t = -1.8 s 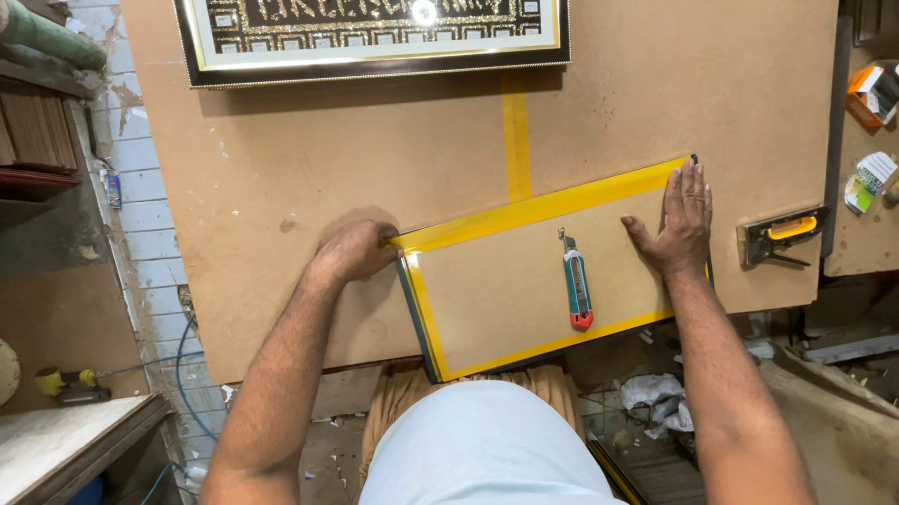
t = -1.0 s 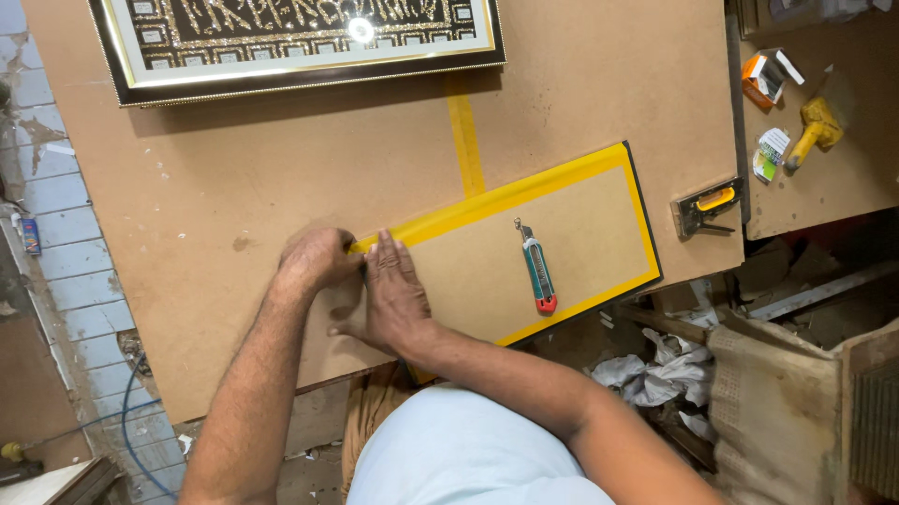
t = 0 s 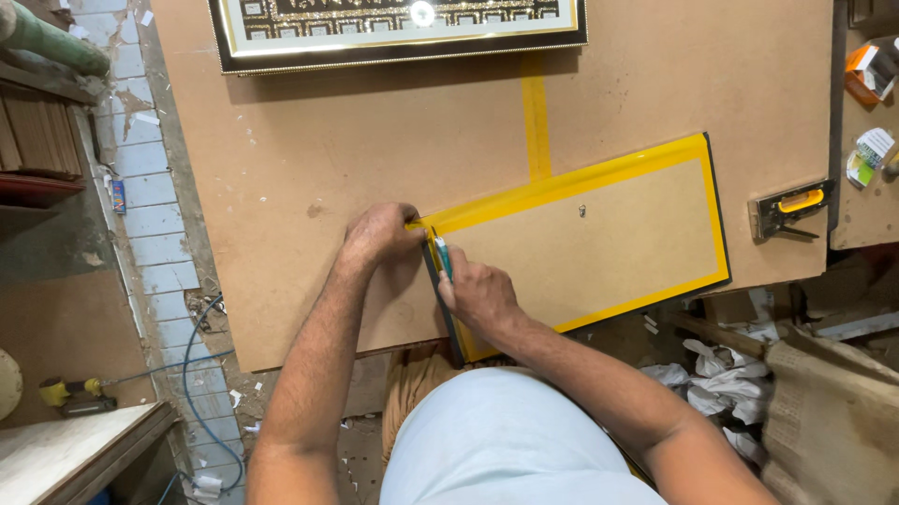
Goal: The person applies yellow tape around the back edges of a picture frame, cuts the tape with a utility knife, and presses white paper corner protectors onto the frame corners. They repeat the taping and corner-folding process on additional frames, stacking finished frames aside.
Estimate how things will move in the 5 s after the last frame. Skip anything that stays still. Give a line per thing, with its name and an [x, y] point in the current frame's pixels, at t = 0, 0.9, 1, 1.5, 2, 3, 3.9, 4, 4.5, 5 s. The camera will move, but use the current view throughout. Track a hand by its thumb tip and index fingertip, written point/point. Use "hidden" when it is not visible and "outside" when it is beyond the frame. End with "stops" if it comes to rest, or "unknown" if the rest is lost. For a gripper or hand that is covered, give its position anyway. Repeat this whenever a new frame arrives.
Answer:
picture frame with yellow-taped backing: [576, 250] [576, 250] [576, 250] [494, 401] [455, 440] outside [305, 498] [313, 487] [352, 457] [254, 493]
roll of yellow tape: [407, 224] [258, 403] [242, 422] [170, 397] stops
teal and red utility knife: [444, 261] [373, 425] [402, 432] [313, 491] [313, 491] [313, 491] [313, 491] [313, 491] [313, 491] outside
left hand: [425, 233]/[416, 222] [295, 389]/[290, 379] [294, 391]/[286, 385] [356, 497]/[348, 485] outside outside outside outside outside outside
right hand: [442, 277]/[452, 252] [358, 465]/[367, 440] [386, 469]/[400, 450] outside/[350, 492] [506, 500]/[500, 491] outside outside outside outside outside

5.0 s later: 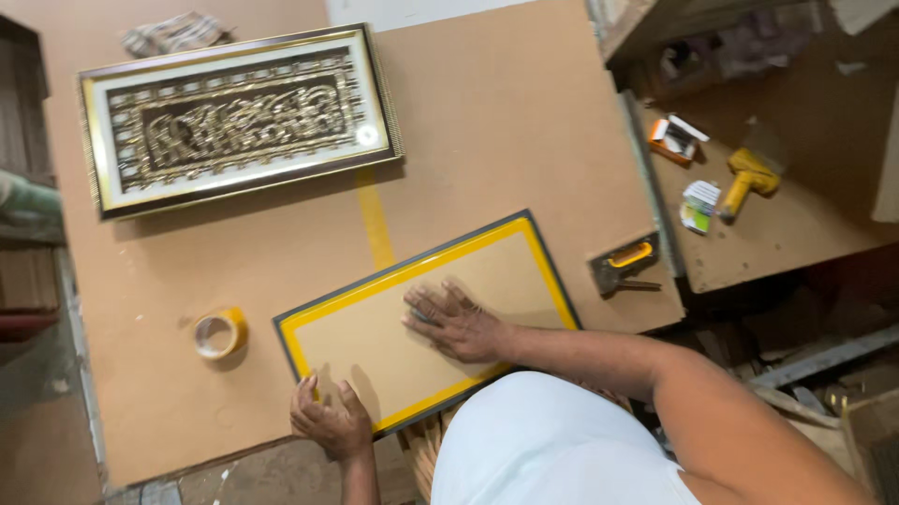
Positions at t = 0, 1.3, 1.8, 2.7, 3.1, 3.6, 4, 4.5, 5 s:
picture frame with yellow-taped backing: [426, 327] outside outside outside outside [655, 56] [594, 115] [533, 163] [509, 193]
teal and red utility knife: [426, 314] [668, 32] stops
metal staple gun with yellow handle: [625, 265] [625, 265] [625, 265] [625, 265] [625, 265] [625, 265] [625, 265] [757, 81] [682, 153]
white paper corner protector: hidden outside outside outside outside [779, 33] [720, 68] [676, 107] [654, 134]
left hand: [342, 374]/[310, 371] outside outside outside outside [654, 123]/[664, 82] [703, 130]/[692, 78] [684, 126]/[670, 111] [657, 152]/[649, 135]
right hand: [423, 343]/[392, 310] outside outside outside outside [795, 37]/[791, 27] [738, 75]/[730, 68] [742, 123]/[744, 93] [690, 154]/[697, 150]

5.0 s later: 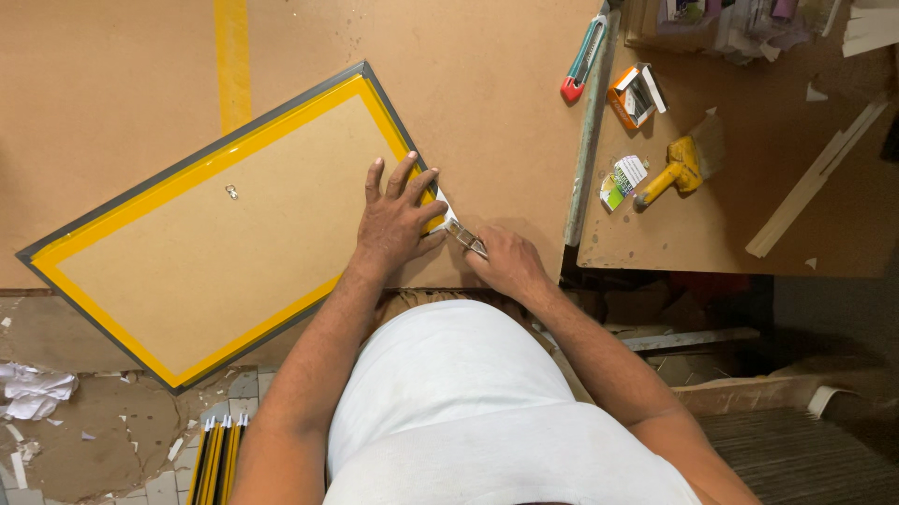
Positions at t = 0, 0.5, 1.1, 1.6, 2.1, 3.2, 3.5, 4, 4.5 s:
picture frame with yellow-taped backing: [242, 224] [199, 244] [125, 295] [180, 347] [262, 295] outside outside outside outside
metal staple gun with yellow handle: [472, 243] [441, 244] [462, 236] stops
white paper corner protector: [444, 215] [409, 223] [354, 237] [340, 227] [438, 238] hidden hidden hidden [289, 298]
white paper corner protector: hidden hidden hidden hidden [596, 203] outside outside outside outside
left hand: [440, 236]/[437, 215] [412, 247]/[405, 223] outside outside [247, 169]/[176, 120] outside outside outside outside
right hand: [472, 252]/[484, 248] [414, 256]/[439, 257] [342, 287]/[326, 267] [397, 232]/[397, 202] [578, 212]/[589, 205] [467, 467]/[502, 468] [526, 453]/[564, 438] outside outside

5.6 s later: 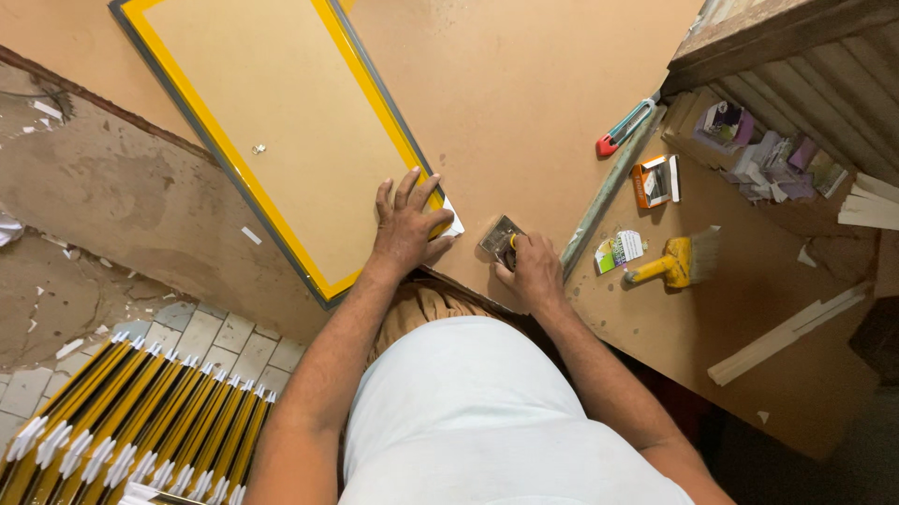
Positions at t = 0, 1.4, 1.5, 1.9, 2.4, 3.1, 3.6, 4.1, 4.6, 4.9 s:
picture frame with yellow-taped backing: [281, 119] [249, 273] [247, 290] [294, 296] [414, 281] [318, 172] [283, 102] [188, 31] [198, 106] [244, 124]
metal staple gun with yellow handle: [504, 244] [490, 309] stops
white paper corner protector: [452, 222] [405, 323] [417, 327] [456, 338] [531, 328] hidden hidden hidden [417, 142] [405, 43]
white paper corner protector: hidden hidden hidden hidden [628, 331] [471, 246] [442, 195] [406, 179] [380, 225] [409, 194]
left hand: [453, 241]/[450, 222] [233, 319]/[173, 300] [243, 345]/[185, 326] [289, 313]/[255, 306] [451, 322]/[445, 307] [476, 262]/[482, 228] [428, 197]/[440, 181] [382, 185]/[403, 160] [177, 161]/[199, 123] [290, 203]/[319, 171]
right hand: [496, 265]/[515, 249] [392, 367]/[389, 346] [400, 370]/[387, 354] [488, 320]/[507, 295] [612, 335]/[617, 333] [471, 265]/[488, 263] [446, 219]/[469, 220] [390, 191]/[420, 182] [390, 238]/[406, 227] [420, 203]/[418, 195]

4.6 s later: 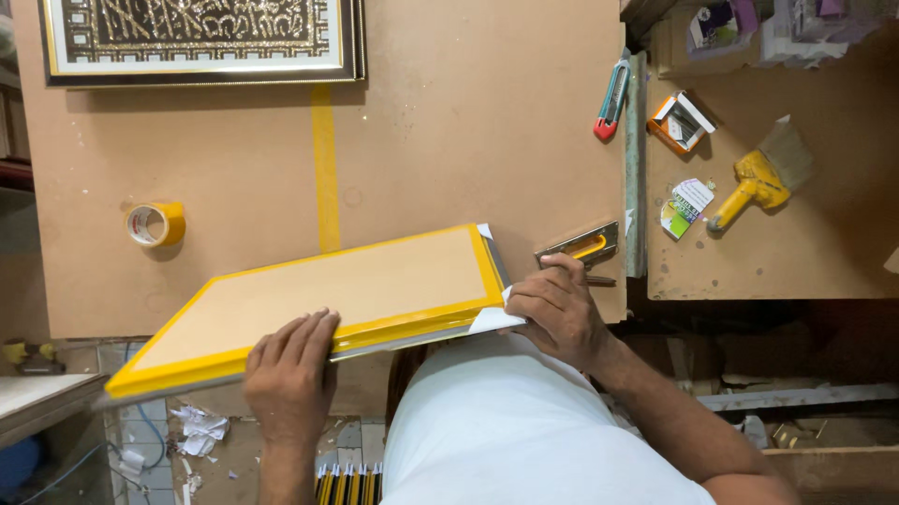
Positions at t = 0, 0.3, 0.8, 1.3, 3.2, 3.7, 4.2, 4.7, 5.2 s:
picture frame with yellow-taped backing: [323, 309] [350, 287] [355, 277] [348, 283] [375, 415] [391, 428] [421, 453] outside outside
metal staple gun with yellow handle: [580, 250] [580, 250] [580, 250] [589, 266] [579, 276] stops
white paper corner protector: hidden [208, 304] [226, 307] [226, 315] hidden hidden hidden outside outside
white paper corner protector: [485, 230] [427, 148] [430, 139] [427, 151] hidden hidden hidden hidden hidden
white paper corner protector: [494, 317] [498, 264] [517, 242] [513, 253] hidden hidden hidden hidden hidden
white paper corner protector: hidden hidden hidden hidden hidden [725, 243] [761, 208] [563, 363] [510, 412]
left hand: [327, 350]/[328, 318] [409, 321]/[418, 286] [516, 264]/[515, 237] [513, 269]/[505, 251] [272, 465]/[188, 459] unknown
right hand: [509, 322]/[517, 307] [511, 266]/[506, 261] [529, 254]/[514, 242] [591, 291]/[595, 264] [509, 302]/[485, 283] [697, 268]/[716, 251] [708, 222]/[710, 222] [619, 325]/[643, 298] [548, 370]/[582, 340]

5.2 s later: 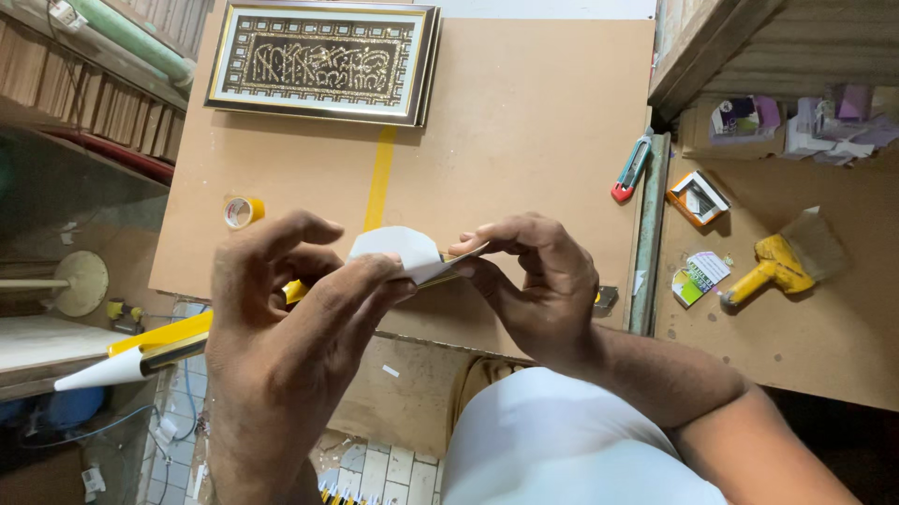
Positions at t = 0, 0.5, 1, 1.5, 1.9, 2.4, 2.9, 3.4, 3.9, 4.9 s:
picture frame with yellow-taped backing: [295, 295] [359, 372] [371, 335] [357, 329] [366, 352] [377, 376] [388, 388] [391, 425] outside outside
metal staple gun with yellow handle: [604, 300] [604, 300] [604, 300] [604, 300] [566, 365] [539, 400] [558, 417] [583, 433] hidden hidden
white paper corner protector: [105, 372] [149, 491] [341, 500] [401, 447] [411, 472] [422, 493] outside outside outside outside
white paper corner protector: hidden hidden [264, 285] [249, 308] hidden hidden hidden [256, 394] outside outside
white paper corner protector: hidden [476, 264] [353, 209] [327, 229] hidden hidden hidden hidden hidden outside
white paper corner protector: [410, 255] [488, 420] [497, 383] [475, 361] [489, 383] [495, 401] [505, 429] [526, 495] outside outside
left hand: [406, 283]/[384, 249] [466, 423]/[460, 396] [439, 428]/[434, 380] [487, 380]/[479, 349] [497, 398]/[485, 384] [507, 415]/[496, 405] [483, 426]/[453, 404] [393, 504]/[400, 473] outside outside
right hand: [464, 266]/[487, 237] [483, 470]/[493, 389] [504, 370]/[507, 371] [485, 369]/[468, 359] [539, 403]/[545, 379] [518, 426]/[536, 418] [532, 434]/[558, 426] [501, 425]/[512, 419] outside outside

